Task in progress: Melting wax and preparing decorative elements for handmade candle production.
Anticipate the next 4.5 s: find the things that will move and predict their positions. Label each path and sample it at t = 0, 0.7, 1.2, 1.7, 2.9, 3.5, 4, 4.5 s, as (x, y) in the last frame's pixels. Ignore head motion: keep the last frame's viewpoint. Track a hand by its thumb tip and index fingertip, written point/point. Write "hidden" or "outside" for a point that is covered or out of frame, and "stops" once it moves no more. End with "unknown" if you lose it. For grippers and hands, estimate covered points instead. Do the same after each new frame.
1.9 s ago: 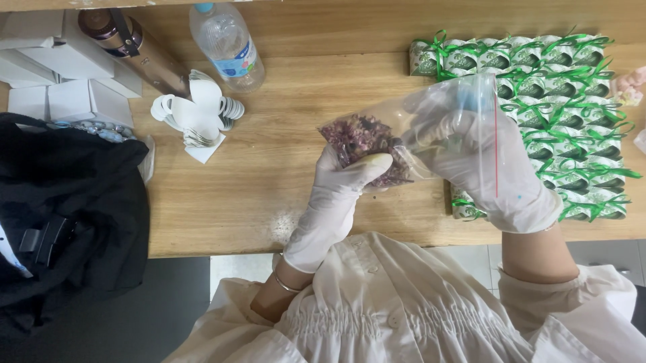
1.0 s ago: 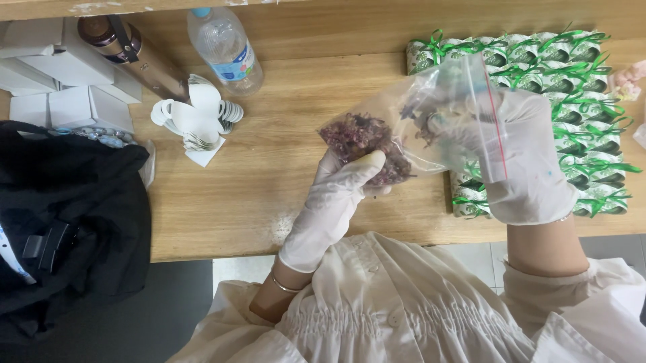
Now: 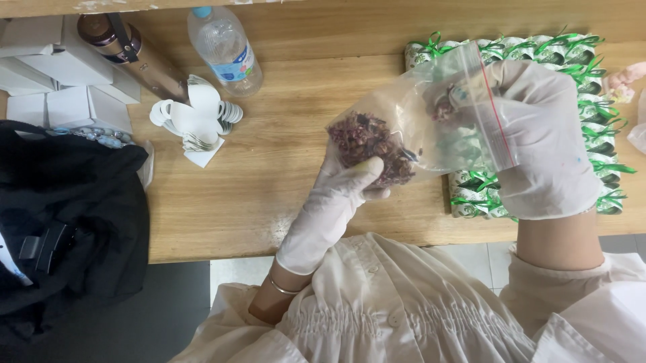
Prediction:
clear zip bag of dried purple flowers: (416, 123) (409, 123) (427, 124) (415, 159) outside outside hidden hidden
pinch of dried purple petals: (444, 106) (416, 137) (438, 114) hidden (567, 179) (592, 194) outside outside
left hand: (373, 166)/(365, 131) (385, 189)/(336, 107) (393, 192)/(314, 108) (428, 207)/(366, 94) outside (455, 100)/outside outside outside
right hand: (452, 107)/(450, 99) (451, 121)/(453, 107) (451, 111)/(448, 95) (426, 148)/(421, 144) (611, 178)/(595, 175) (630, 201)/(614, 190) outside outside

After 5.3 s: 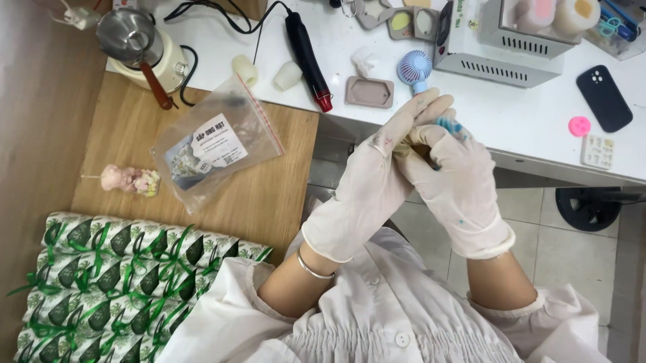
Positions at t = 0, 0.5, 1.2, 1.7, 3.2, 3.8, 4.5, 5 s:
pinch of dried purple petals: hidden hidden hidden (355, 47) hidden hidden hidden (381, 28)
small translucent white silicone mold: (288, 76) (288, 76) (288, 76) (288, 76) (288, 76) (288, 76) (298, 62) (300, 60)
left hand: (402, 114)/(432, 90) (351, 51)/(367, 41) (355, 51)/(355, 47) (349, 58)/(350, 57) (355, 39)/(358, 40) (355, 49)/(356, 47) (300, 59)/(296, 28) (308, 53)/(290, 31)
right hand: (400, 152)/(410, 141) (372, 55)/(374, 60) (360, 36)/(360, 40) (365, 29)/(361, 35) (365, 26)/(365, 33) (363, 26)/(363, 30) (365, 48)/(373, 46) (377, 31)/(381, 34)

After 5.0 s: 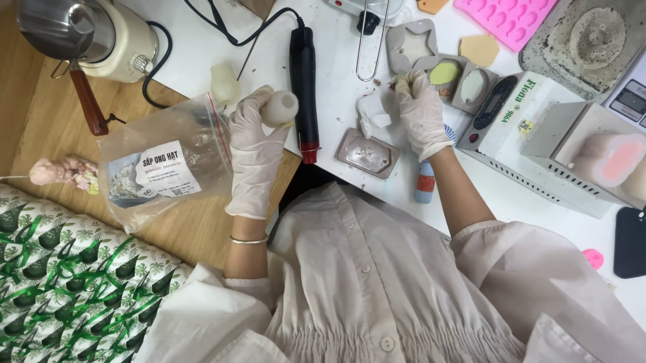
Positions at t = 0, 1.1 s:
pinch of dried purple petals: (408, 78) (382, 117)
small translucent white silicone mold: (281, 108) (386, 114)
left hand: (289, 120)/(266, 93) (380, 133)/(369, 103)
right hand: (401, 83)/(405, 85) (426, 107)/(416, 106)

